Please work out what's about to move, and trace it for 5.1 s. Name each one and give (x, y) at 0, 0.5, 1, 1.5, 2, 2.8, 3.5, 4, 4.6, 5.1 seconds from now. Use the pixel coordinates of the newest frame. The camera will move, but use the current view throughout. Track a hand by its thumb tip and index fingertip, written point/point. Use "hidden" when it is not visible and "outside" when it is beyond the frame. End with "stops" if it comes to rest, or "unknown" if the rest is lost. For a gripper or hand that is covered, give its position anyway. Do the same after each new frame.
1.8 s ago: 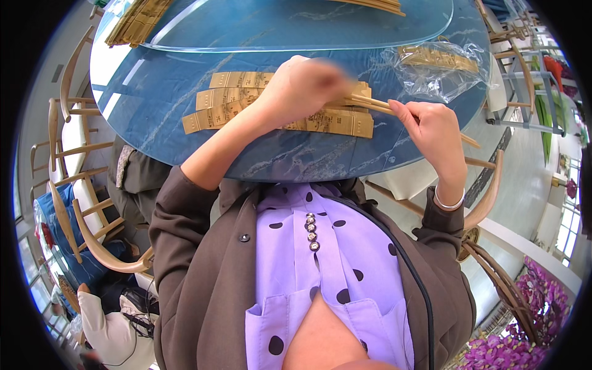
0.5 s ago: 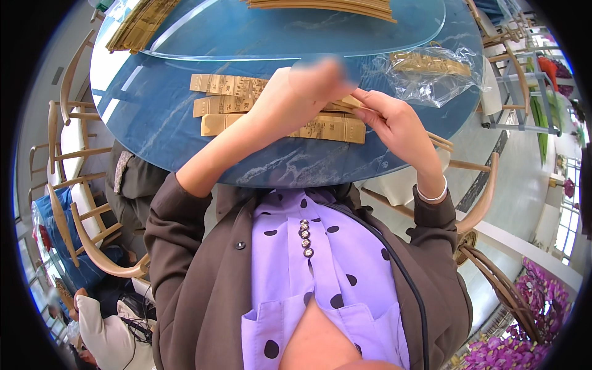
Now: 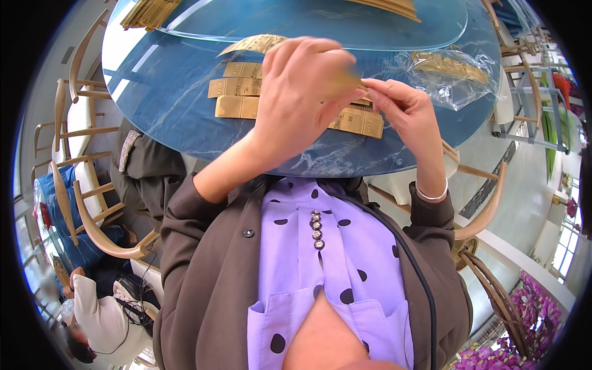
gold printed paper chopstick sleeve: (276, 43) (308, 40) (308, 32) (316, 39) (293, 48) (250, 27) (247, 31) (260, 31) (247, 36) (227, 25)
pair of wooden chopsticks: (407, 120) (396, 131) (366, 97) (362, 101) (357, 106) (353, 99) (347, 104) (350, 103) (340, 111) (342, 101)
left hand: (353, 75)/(341, 59) (329, 71)/(332, 81) (335, 71)/(337, 72) (347, 86)/(338, 87) (329, 72)/(331, 69) (294, 43)/(302, 68) (272, 41)/(299, 42) (299, 67)/(300, 83) (269, 53)/(298, 63) (255, 40)/(288, 55)
right hand: (372, 94)/(363, 84) (361, 96)/(357, 76) (361, 94)/(369, 68) (362, 98)/(362, 73) (349, 99)/(352, 67) (379, 132)/(377, 114) (369, 137)/(369, 116) (375, 139)/(374, 120) (355, 138)/(355, 118) (371, 144)/(373, 127)

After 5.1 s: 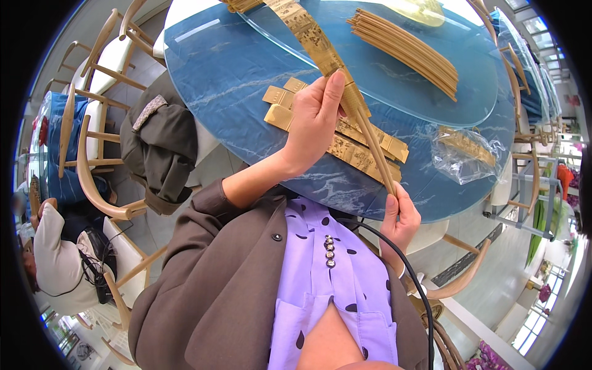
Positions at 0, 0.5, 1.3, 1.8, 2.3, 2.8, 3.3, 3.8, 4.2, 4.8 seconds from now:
gold printed paper chopstick sleeve: (319, 48) (325, 56) (317, 64) (334, 75) (347, 75) (355, 81) (349, 82) (354, 95) (358, 95) (359, 97)
pair of wooden chopsticks: (376, 150) (374, 149) (367, 162) (370, 175) (363, 173) (352, 182) (347, 183) hidden hidden hidden
left hand: (339, 73)/(354, 97) (354, 103)/(359, 114) (328, 98)/(341, 113) (341, 108)/(345, 124) (332, 70)/(346, 93) (363, 97)/(362, 121) (358, 95)/(358, 119) (361, 110)/(358, 133) (363, 107)/(359, 130) (365, 107)/(361, 131)
right hand: (388, 193)/(393, 180) (383, 189)/(388, 175) (369, 188)/(376, 176) (359, 180)/(374, 163) (357, 186)/(366, 173) (340, 193)/(354, 179) (344, 192)/(351, 180) (348, 190)/(353, 181) (345, 183)/(354, 176) (343, 182)/(352, 173)

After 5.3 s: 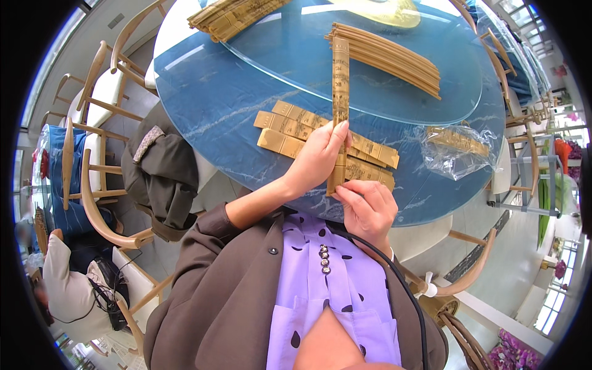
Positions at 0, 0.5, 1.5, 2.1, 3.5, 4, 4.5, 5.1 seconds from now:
gold printed paper chopstick sleeve: (340, 111) (347, 93) outside outside hidden hidden hidden hidden
left hand: (345, 122)/(345, 145) (348, 116)/(346, 139) (234, 1)/outside (239, 4)/outside (320, 145)/(319, 141) (317, 143)/(318, 139) stops
right hand: (342, 195)/(341, 189) (331, 189)/(337, 181) (360, 171)/(368, 164) (388, 139)/(392, 128) (380, 83)/(387, 78) (379, 85)/(385, 82) stops

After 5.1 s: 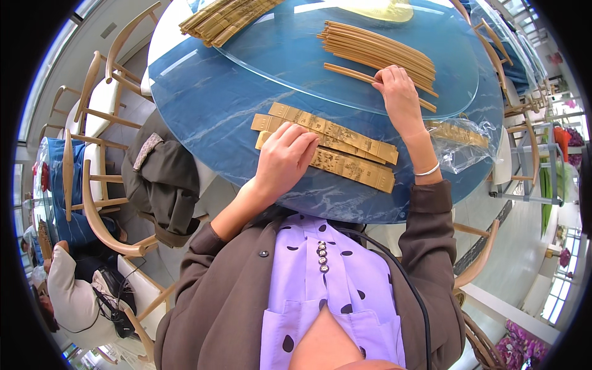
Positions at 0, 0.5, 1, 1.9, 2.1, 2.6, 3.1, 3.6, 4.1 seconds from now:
gold printed paper chopstick sleeve: (335, 129) (335, 129) (335, 129) (329, 128) (327, 129) (331, 131) (323, 141) stops
pair of wooden chopsticks: (381, 84) (452, 80) (464, 140) (411, 153) (409, 154) (421, 155) (409, 159) (401, 161) (400, 164)
left hand: (315, 141)/(315, 138) (314, 141)/(313, 139) (310, 141)/(309, 138) (372, 155)/(376, 137) (372, 155)/(375, 138) (377, 157)/(380, 140) (378, 179)/(376, 156) (373, 195)/(374, 162) (373, 204)/(373, 167)
right hand: (373, 83)/(378, 79) (451, 82)/(444, 80) (484, 140)/(454, 149) (397, 157)/(401, 162) (393, 157)/(399, 162) (405, 148)/(401, 146) (391, 170)/(387, 169) (386, 177)/(381, 175) (384, 190)/(377, 183)

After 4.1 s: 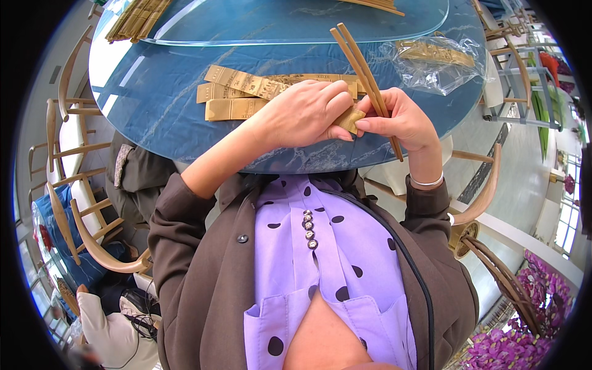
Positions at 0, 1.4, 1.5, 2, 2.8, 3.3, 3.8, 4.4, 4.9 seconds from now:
gold printed paper chopstick sleeve: (276, 90) (271, 100) (270, 95) (266, 99) (260, 101) (262, 99) (267, 96) (262, 90) (263, 82)
pair of wooden chopsticks: (374, 92) (377, 95) (377, 97) (379, 98) (410, 108) (411, 112) (402, 130) (395, 131) (379, 135)
left hand: (353, 146)/(343, 104) (344, 123)/(336, 103) (344, 123)/(336, 103) (344, 123)/(336, 98) (341, 112)/(329, 83) (342, 114)/(326, 87) (349, 125)/(350, 80) (350, 136)/(348, 52) (297, 96)/(315, 89)
right hand: (361, 126)/(351, 121) (346, 111)/(355, 111) (346, 110)/(355, 111) (356, 101)/(361, 105) (401, 114)/(411, 97) (396, 117)/(404, 103) (357, 114)/(354, 102) (343, 112)/(331, 98) (334, 112)/(326, 100)

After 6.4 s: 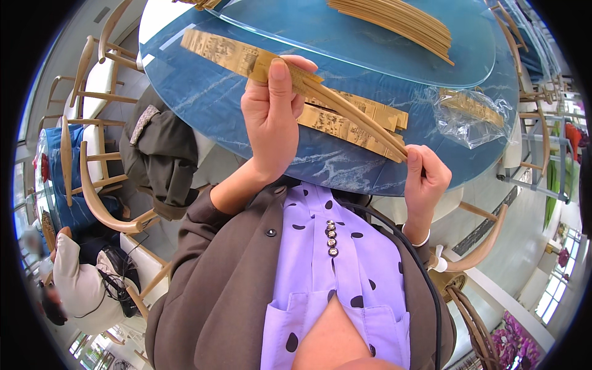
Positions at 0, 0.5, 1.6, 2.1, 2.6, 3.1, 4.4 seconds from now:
gold printed paper chopstick sleeve: (254, 63) (277, 45) (274, 52) (280, 49) (276, 44) (282, 42) (282, 32)
pair of wooden chopsticks: (356, 116) (372, 112) (368, 120) (365, 128) (362, 126) (365, 134) (350, 131)
left hand: (275, 61)/(312, 68) (287, 54)/(304, 72) (306, 71)/(309, 94) (295, 70)/(308, 80) (291, 60)/(317, 72) (308, 68)/(335, 83) (291, 43)/(320, 60)
right hand: (406, 146)/(407, 152) (413, 146)/(409, 149) (404, 151)/(401, 152) (388, 152)/(383, 146) (383, 162)/(386, 147) (384, 158)/(385, 144) (357, 162)/(364, 170)

